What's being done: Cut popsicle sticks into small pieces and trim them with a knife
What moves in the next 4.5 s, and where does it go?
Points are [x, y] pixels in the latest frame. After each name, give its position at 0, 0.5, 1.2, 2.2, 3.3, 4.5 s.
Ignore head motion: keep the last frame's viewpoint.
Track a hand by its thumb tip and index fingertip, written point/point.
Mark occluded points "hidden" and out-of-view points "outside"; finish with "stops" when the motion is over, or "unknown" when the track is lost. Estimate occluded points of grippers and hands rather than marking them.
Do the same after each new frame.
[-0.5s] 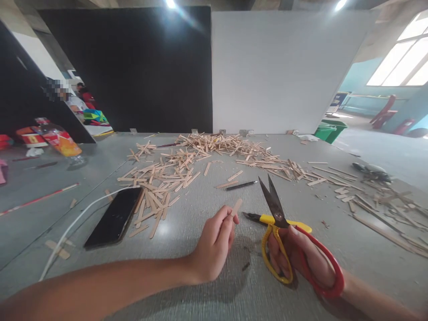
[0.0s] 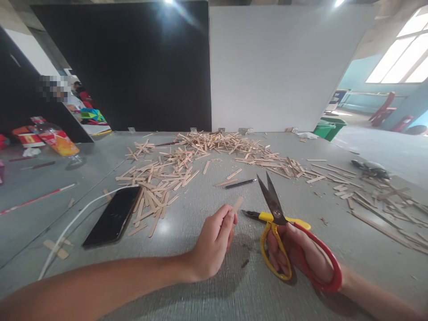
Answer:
red and yellow scissors: [282, 225] [282, 224] [287, 218] [309, 215] [306, 213] [305, 212]
short popsicle stick piece: [237, 205] [241, 212] [225, 198] [253, 187] [224, 213] [210, 230]
wooden popsicle stick: [234, 174] [234, 174] [234, 174] [258, 191] [223, 234] hidden
black pen: [241, 183] [241, 183] [241, 183] [256, 198] [263, 178] [263, 178]
left hand: [234, 211]/[234, 228] [237, 212]/[230, 237] [233, 207]/[231, 221] [253, 200]/[250, 192] [212, 215]/[212, 209] [202, 235]/[201, 225]
right hand: [283, 219]/[273, 252] [283, 219]/[274, 253] [288, 208]/[271, 230] [294, 209]/[277, 213] [293, 206]/[279, 216] [291, 208]/[277, 217]

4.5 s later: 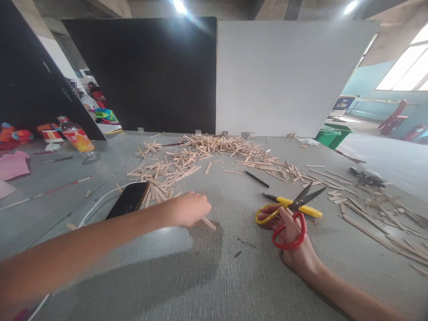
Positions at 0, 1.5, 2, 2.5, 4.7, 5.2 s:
short popsicle stick piece: [209, 223] [220, 188] [275, 309] hidden [208, 271] [207, 165]
left hand: [201, 227]/[201, 219] [215, 198]/[214, 190] [244, 291]/[240, 286] unknown
right hand: [280, 206]/[268, 214] [281, 205]/[268, 212] [281, 206]/[268, 214] [280, 206]/[269, 214] [289, 203]/[274, 212] [287, 204]/[274, 212]

